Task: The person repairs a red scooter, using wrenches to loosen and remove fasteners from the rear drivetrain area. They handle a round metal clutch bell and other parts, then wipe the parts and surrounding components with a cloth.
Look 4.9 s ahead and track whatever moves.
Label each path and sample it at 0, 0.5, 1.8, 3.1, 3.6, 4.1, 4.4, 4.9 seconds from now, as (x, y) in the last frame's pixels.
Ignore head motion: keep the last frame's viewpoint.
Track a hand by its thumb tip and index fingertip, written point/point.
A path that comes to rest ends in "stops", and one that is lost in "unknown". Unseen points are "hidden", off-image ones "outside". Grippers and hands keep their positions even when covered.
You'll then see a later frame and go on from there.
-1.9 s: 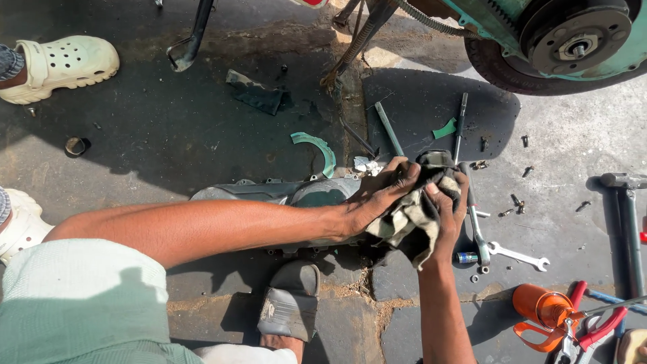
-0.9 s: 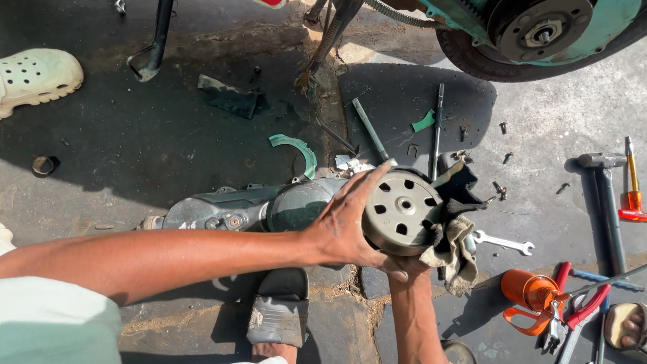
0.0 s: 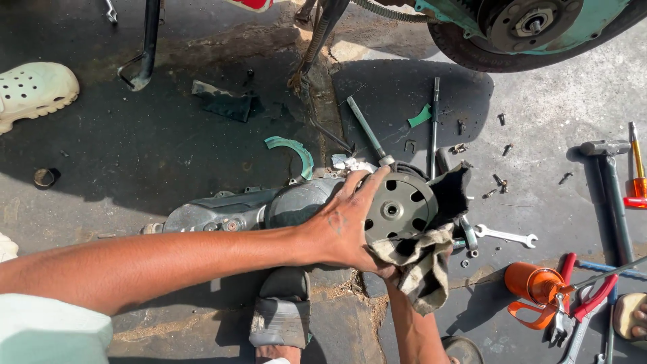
round metal clutch bell: (394, 211) (366, 238) (368, 221) (356, 176) (376, 198) (364, 208) (366, 210) (360, 209)
dirty black and beige striped cloth: (432, 243) (411, 189) (416, 189) (381, 221) (366, 255) (361, 254) (377, 245) (398, 225)
left hand: (378, 281)/(386, 166) (340, 283)/(379, 197) (379, 238)/(388, 201) (364, 152)/(365, 166) (352, 132)/(384, 160) (379, 189)/(392, 183) (365, 176)/(391, 203) (362, 187)/(382, 197)
right hand: (398, 213)/(392, 195) (402, 198)/(399, 189) (398, 208)/(390, 200) (392, 210)/(392, 195) (415, 218)/(393, 202) (384, 214)/(380, 202) (390, 212)/(402, 201) (429, 203)/(411, 195)

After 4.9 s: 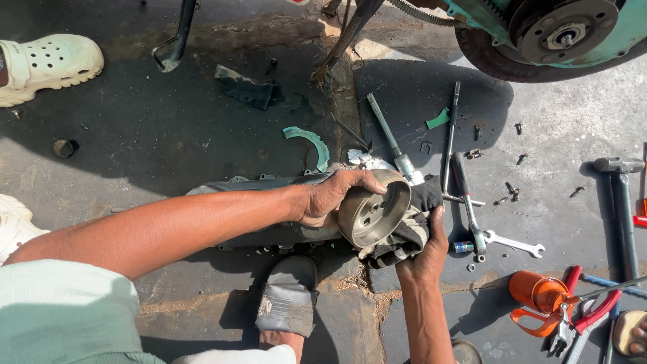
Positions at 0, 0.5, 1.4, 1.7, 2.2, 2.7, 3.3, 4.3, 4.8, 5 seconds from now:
round metal clutch bell: (374, 208) (380, 217) (364, 210) (370, 193) (378, 208) (377, 201) (408, 199) (363, 197) stops
dirty black and beige striped cloth: (408, 229) (414, 231) (462, 215) (389, 218) (384, 229) (368, 226) (368, 245) (419, 178) (378, 221) (412, 207)
left hand: (380, 186)/(396, 199) (386, 187)/(408, 185) (383, 203)/(395, 184) (385, 183)/(397, 161) (397, 182)/(413, 178) (396, 176)/(410, 175) (403, 248)/(443, 187) (385, 170)/(396, 186) (378, 176)/(396, 158) (379, 167)/(395, 171)
right hand: (442, 209)/(423, 199) (449, 214)/(429, 199) (494, 212)/(481, 201) (420, 222)/(399, 199) (376, 236)/(377, 226) (368, 228)/(367, 211) (403, 225)/(395, 212) (384, 222)/(370, 205) (364, 229)/(363, 198) (364, 232)/(360, 206)

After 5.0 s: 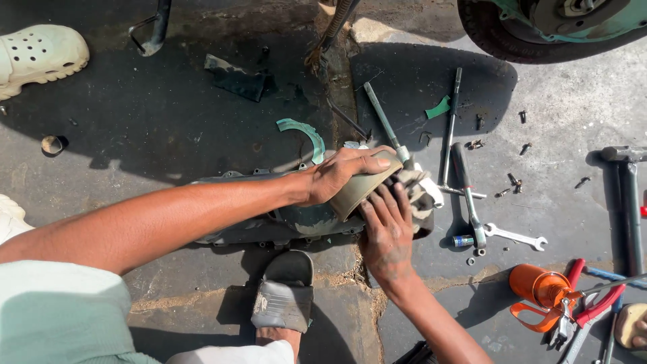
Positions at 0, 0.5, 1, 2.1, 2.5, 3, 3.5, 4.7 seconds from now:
round metal clutch bell: (365, 184) (376, 184) (365, 186) (371, 203) (367, 211) (364, 209) (365, 212) (461, 297)
dirty black and beige striped cloth: (413, 197) (379, 255) (374, 264) (374, 264) (374, 264) (374, 264) (374, 264) (438, 293)
left hand: (379, 155)/(398, 158) (388, 173)/(408, 146) (387, 165)/(390, 153) (388, 176)/(371, 169) (389, 187)/(393, 190) (388, 187)/(383, 184) (390, 188)/(393, 192) (427, 271)/(442, 259)
right hand: (367, 222)/(362, 195) (377, 321)/(359, 314) (383, 244)/(382, 235) outside outside/(607, 1) outside/(641, 10) (461, 143)/(521, 107) (449, 303)/(442, 244)

